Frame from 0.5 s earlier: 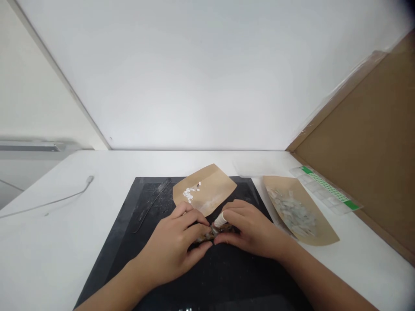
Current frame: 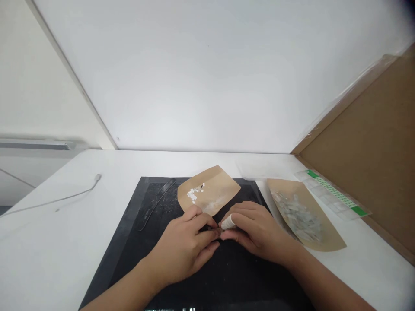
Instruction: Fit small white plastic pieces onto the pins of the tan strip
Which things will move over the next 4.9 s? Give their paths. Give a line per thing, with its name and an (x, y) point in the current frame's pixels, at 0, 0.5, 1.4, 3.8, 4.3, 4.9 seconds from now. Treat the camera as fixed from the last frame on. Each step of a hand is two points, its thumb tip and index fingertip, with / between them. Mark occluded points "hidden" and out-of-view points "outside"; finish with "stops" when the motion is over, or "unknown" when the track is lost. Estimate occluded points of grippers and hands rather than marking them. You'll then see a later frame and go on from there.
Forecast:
left hand: (217, 242)/(222, 236) (220, 239)/(222, 236) (220, 239)/(219, 238) (200, 222)/(203, 196) (199, 223)/(205, 204) (199, 223)/(205, 206)
right hand: (223, 235)/(233, 232) (236, 217)/(240, 230) (234, 221)/(250, 236) (279, 199)/(291, 202) (288, 198)/(291, 197) (291, 193)/(297, 196)

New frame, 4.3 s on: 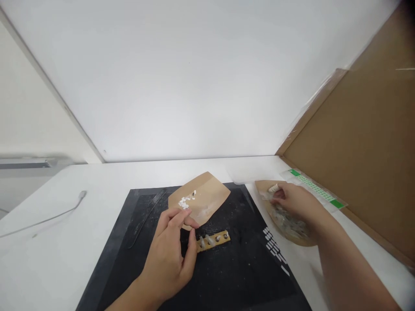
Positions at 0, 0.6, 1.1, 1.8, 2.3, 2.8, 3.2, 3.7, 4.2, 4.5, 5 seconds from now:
small translucent white plastic piece: hidden hidden hidden (266, 186) (211, 218) (209, 229) (209, 232) (209, 238) (213, 227) (214, 217) (213, 217)
left hand: (190, 233)/(193, 212) (190, 232)/(194, 214) (190, 232)/(195, 215) (191, 232)/(198, 221) (197, 227)/(203, 215) (204, 232)/(210, 229) (205, 234)/(212, 233) (196, 243)/(207, 239) (188, 221)/(196, 218) (183, 213)/(188, 210) (182, 210)/(183, 209)
right hand: (275, 198)/(277, 197) (277, 193)/(282, 195) (272, 189)/(291, 194) (268, 183)/(276, 186) (216, 217)/(219, 209) (211, 229)/(214, 219) (211, 231)/(214, 220) (211, 238)/(213, 228) (215, 223)/(217, 218) (217, 218)/(219, 211) (216, 217)/(219, 212)

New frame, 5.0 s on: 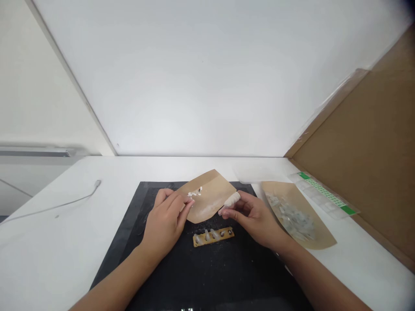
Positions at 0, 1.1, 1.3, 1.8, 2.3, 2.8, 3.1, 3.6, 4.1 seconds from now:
small translucent white plastic piece: (220, 213) (217, 212) (212, 215) (212, 223) (210, 219) hidden hidden hidden hidden
left hand: (190, 204)/(191, 203) (192, 208)/(201, 198) (204, 225)/(212, 215) (204, 224)/(212, 221) (206, 219)/(211, 221) (195, 206)/(199, 201) (193, 204)/(189, 198) (195, 206)/(196, 205) (193, 204)/(198, 202)
right hand: (222, 212)/(225, 208) (221, 210)/(226, 213) (217, 216)/(223, 217) (212, 223)/(218, 224) (212, 218)/(212, 220) (220, 208)/(220, 214) (222, 207)/(220, 209) stops

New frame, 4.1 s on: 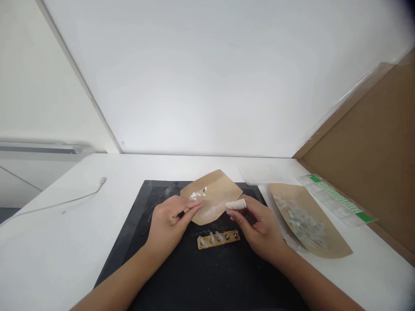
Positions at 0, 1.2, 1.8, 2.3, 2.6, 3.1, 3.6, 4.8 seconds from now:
left hand: (198, 206)/(203, 204) (192, 200)/(188, 185) (197, 203)/(191, 188) (198, 205)/(193, 199) (199, 204)/(194, 202) (200, 206)/(196, 205) (197, 199)/(192, 197) (199, 204)/(197, 199)

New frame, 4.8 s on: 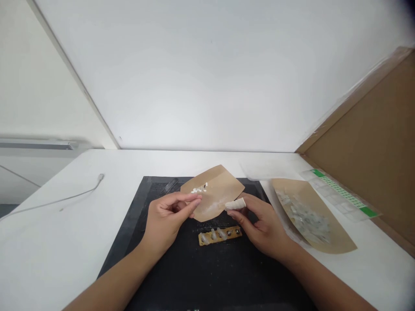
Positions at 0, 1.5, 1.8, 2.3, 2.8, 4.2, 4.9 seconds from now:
left hand: (200, 201)/(198, 196) (193, 198)/(196, 195) (195, 199)/(190, 183) (194, 197)/(191, 195) (193, 197)/(195, 193) (168, 184)/(162, 182) (125, 227)/(137, 213)
right hand: (231, 211)/(232, 214) (233, 210)/(234, 213) (232, 210)/(235, 214) (232, 210)/(236, 215) (232, 211)/(234, 215) (239, 204)/(247, 214) (241, 209)/(251, 217)

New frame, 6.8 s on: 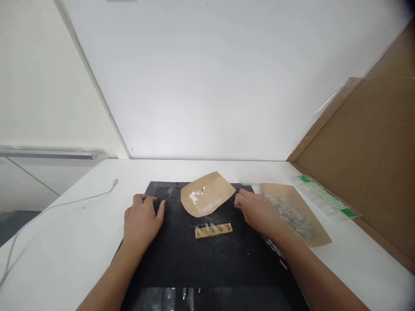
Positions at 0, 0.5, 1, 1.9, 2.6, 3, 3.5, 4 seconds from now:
thin dark nail file: hidden hidden hidden hidden (178, 166) (180, 180) (195, 185) (197, 189)
left hand: (162, 201)/(155, 200) (161, 202)/(156, 203) (161, 203)/(156, 203) (160, 203)/(158, 206) (173, 177)/(167, 173) (175, 191)/(174, 183) (187, 197)/(192, 197) (188, 200)/(192, 205)
right hand: (239, 204)/(240, 207) (241, 207)/(243, 210) (240, 206)/(244, 209) (241, 206)/(245, 209) (243, 208)/(245, 211) (244, 209)/(248, 212) (244, 208)/(249, 213) (240, 200)/(244, 206)

